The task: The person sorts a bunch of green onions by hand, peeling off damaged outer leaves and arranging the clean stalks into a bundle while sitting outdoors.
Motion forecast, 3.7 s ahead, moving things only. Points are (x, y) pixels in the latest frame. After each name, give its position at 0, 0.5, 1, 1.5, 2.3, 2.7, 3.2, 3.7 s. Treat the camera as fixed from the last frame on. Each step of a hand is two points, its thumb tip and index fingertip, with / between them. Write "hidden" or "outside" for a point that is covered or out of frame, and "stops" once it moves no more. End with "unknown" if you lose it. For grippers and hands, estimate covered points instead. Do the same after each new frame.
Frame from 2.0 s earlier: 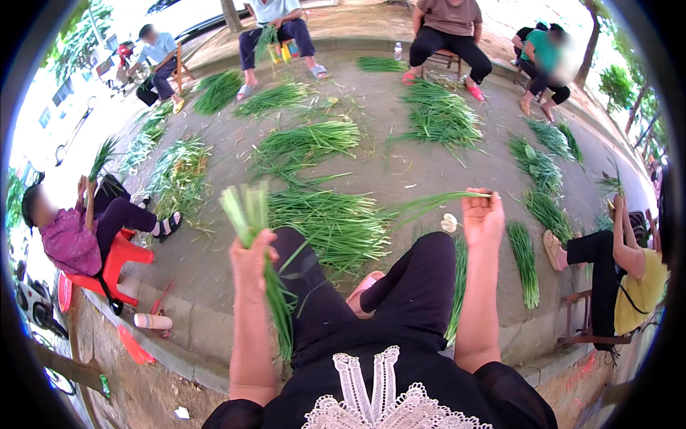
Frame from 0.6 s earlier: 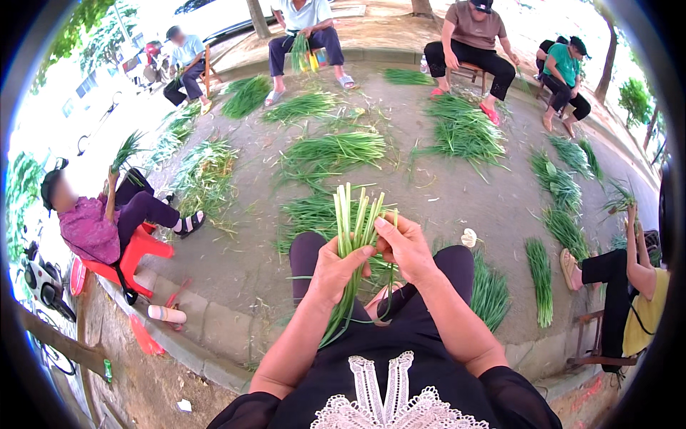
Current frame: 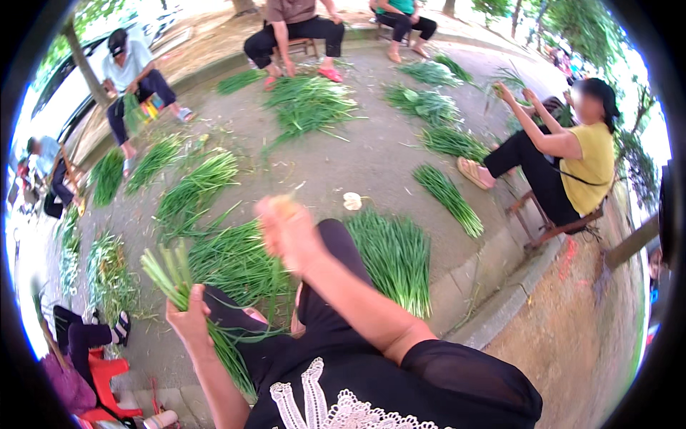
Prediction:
bunch of green onions: (202, 316) (231, 312) (217, 320) (208, 319) (211, 324) (210, 323) (211, 315) (210, 310)
small bundle of green onions: (281, 241) (253, 280) (257, 313) (247, 312) (244, 314) (242, 314) (274, 254) (244, 285)
left hand: (196, 285)/(189, 284) (234, 292)/(227, 290) (204, 312)/(201, 301) (198, 312)/(198, 301) (202, 310)/(203, 302) (208, 307)/(209, 301) (211, 293)/(212, 287) (218, 292)/(216, 291)
right hand: (269, 201)/(271, 212) (229, 258)/(237, 269) (209, 303)/(209, 296) (205, 308)/(202, 298) (205, 310)/(202, 304) (209, 306)/(205, 300) (285, 191)/(271, 204) (206, 257)/(208, 260)

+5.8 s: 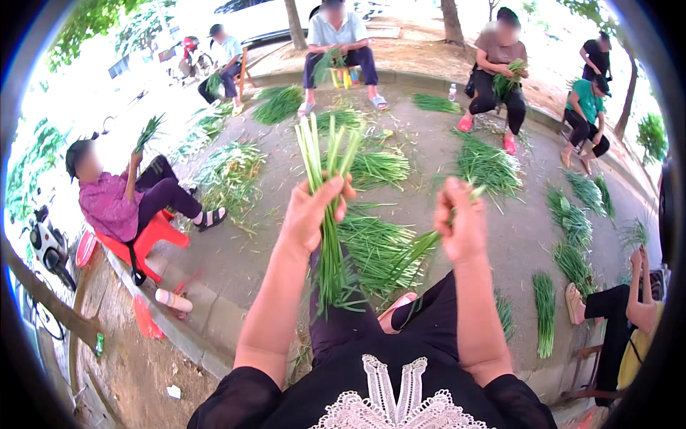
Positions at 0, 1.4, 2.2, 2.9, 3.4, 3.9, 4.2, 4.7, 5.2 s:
bunch of green onions: (327, 209) (370, 251) (304, 230) (355, 258) (299, 251) (364, 269) (346, 260) (363, 264) (335, 256)
small bundle of green onions: (431, 238) (412, 245) (446, 238) (409, 259) (465, 240) (410, 265) (444, 252) (412, 265) (437, 258)
left hand: (338, 181)/(345, 184) (375, 225)/(377, 226) (313, 210)/(312, 211) (365, 242)/(367, 244) (309, 228)/(311, 227) (380, 258)/(382, 259) (359, 244)/(359, 246) (383, 253)/(381, 253) (353, 232)/(355, 233)
right hand: (455, 180)/(452, 189) (439, 203)/(421, 210) (443, 202)/(440, 206) (420, 212)/(404, 225) (471, 206)/(461, 209) (406, 223)/(400, 243) (449, 213)/(443, 223) (397, 233)/(390, 236) (438, 218)/(431, 215)

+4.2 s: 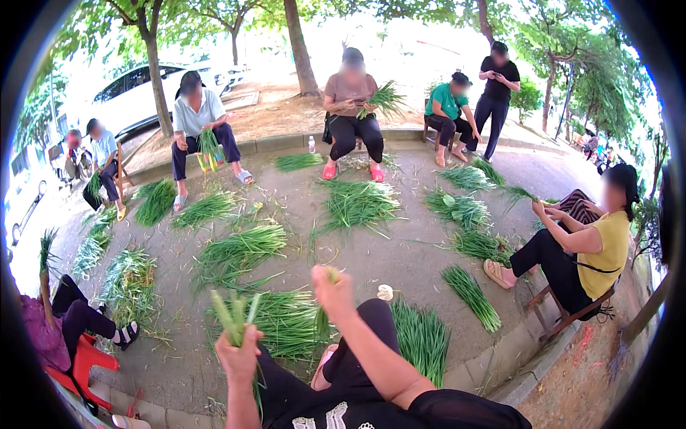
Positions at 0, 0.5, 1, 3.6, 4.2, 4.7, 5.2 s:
bunch of green onions: (242, 343) (257, 342) (231, 344) (263, 357) (266, 355) (268, 352) (265, 345)
small bundle of green onions: (325, 306) (300, 328) (322, 313) hidden hidden hidden hidden
left hand: (247, 327)/(248, 328) (270, 327)/(269, 328) (237, 318)/(239, 318) (243, 320)/(250, 325) (249, 319)/(255, 326) (255, 318)/(261, 326) (253, 317)/(260, 323)
right hand: (314, 271)/(313, 282) (273, 307)/(270, 311) (306, 279)/(301, 278) unknown

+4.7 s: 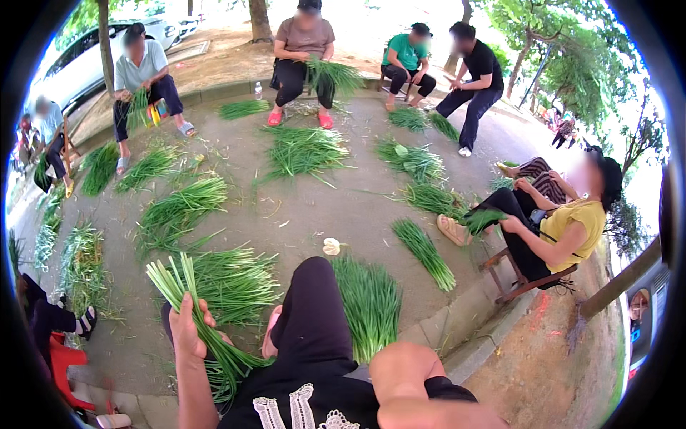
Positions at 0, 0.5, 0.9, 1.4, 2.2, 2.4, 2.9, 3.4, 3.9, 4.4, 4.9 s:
bunch of green onions: (204, 330) (199, 322) (163, 313) (110, 314) (195, 339) (199, 337) (196, 338) (199, 335) stops
small bundle of green onions: hidden hidden hidden hidden (254, 312) (249, 321) (244, 307) (235, 311) (240, 311) stops
left hand: (185, 293)/(192, 300) (182, 292)/(190, 298) (154, 276)/(161, 286) (122, 295)/(122, 300) (193, 308)/(198, 309) (202, 310)/(208, 312) (196, 305)/(205, 304) (206, 311)/(218, 316) (202, 306)/(213, 308) (208, 309)/(218, 312) (213, 311)/(220, 311)
right hand: outside outside outside (197, 300)/(197, 305) (274, 254)/(265, 264) (242, 259)/(245, 272) (250, 247)/(243, 255) (206, 277)/(209, 272) (223, 268)/(224, 253) (214, 274)/(217, 257) (225, 265)/(226, 249)

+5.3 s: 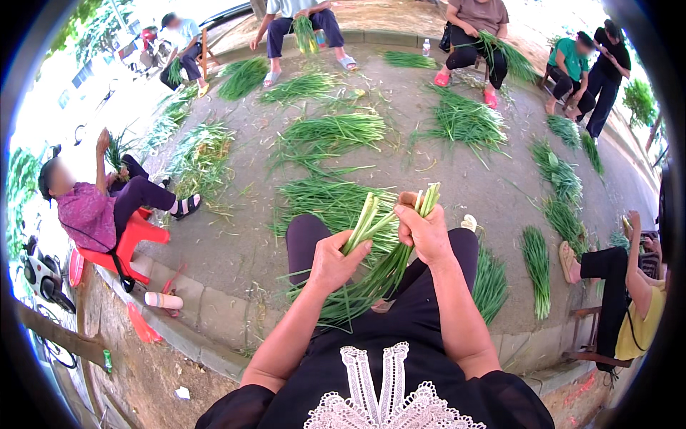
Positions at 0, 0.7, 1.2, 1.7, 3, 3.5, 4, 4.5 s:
bunch of green onions: (343, 257) (329, 253) (322, 256) (340, 252) (344, 252) (345, 253) (229, 257) (244, 265)
small bundle of green onions: (400, 254) (406, 255) (397, 258) (399, 255) (395, 259) (389, 259) (478, 214) (485, 216)
left hand: (365, 245)/(363, 241) (353, 233)/(351, 235) (354, 244)/(354, 231) (368, 238)/(359, 236) (359, 232)/(362, 234) (360, 229)/(364, 230) (213, 222)/(219, 222) (230, 229)/(238, 228)
right hand: (398, 206)/(396, 200) (415, 200)/(412, 195) (397, 215)/(392, 210) (400, 214)/(396, 203) (389, 214)/(381, 216) (384, 213)/(379, 224) (542, 204)/(533, 201) (559, 210)/(553, 207)

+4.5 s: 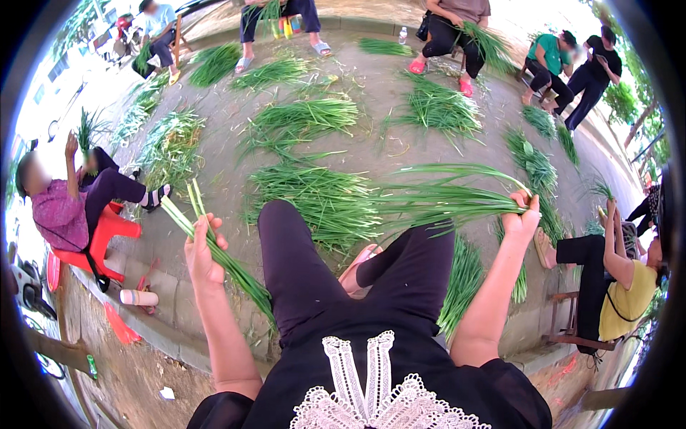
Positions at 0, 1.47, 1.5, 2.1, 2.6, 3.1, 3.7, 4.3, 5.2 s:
bunch of green onions: (217, 255) (312, 232) (310, 231) (314, 236) (313, 238) (312, 230) (304, 230) (315, 232) (316, 230)
small bundle of green onions: (461, 201) (395, 226) (399, 224) (383, 229) (384, 230) (395, 232) (402, 228) (377, 237) (375, 233)
left hand: (201, 217)/(208, 217) (338, 212)/(339, 211) (336, 211)/(336, 211) (343, 214)/(341, 206) (341, 217)/(337, 211) (332, 205)/(333, 201) (322, 202)/(324, 199) (335, 216)/(337, 213) (341, 210)/(342, 209)
right hand: (537, 196)/(531, 193) (397, 178)/(398, 169) (406, 173)/(408, 165) (381, 184)/(375, 184) (379, 193)/(375, 181) (396, 182)/(393, 179) (431, 167)/(424, 170) (363, 190)/(359, 185) (371, 195)/(368, 184)

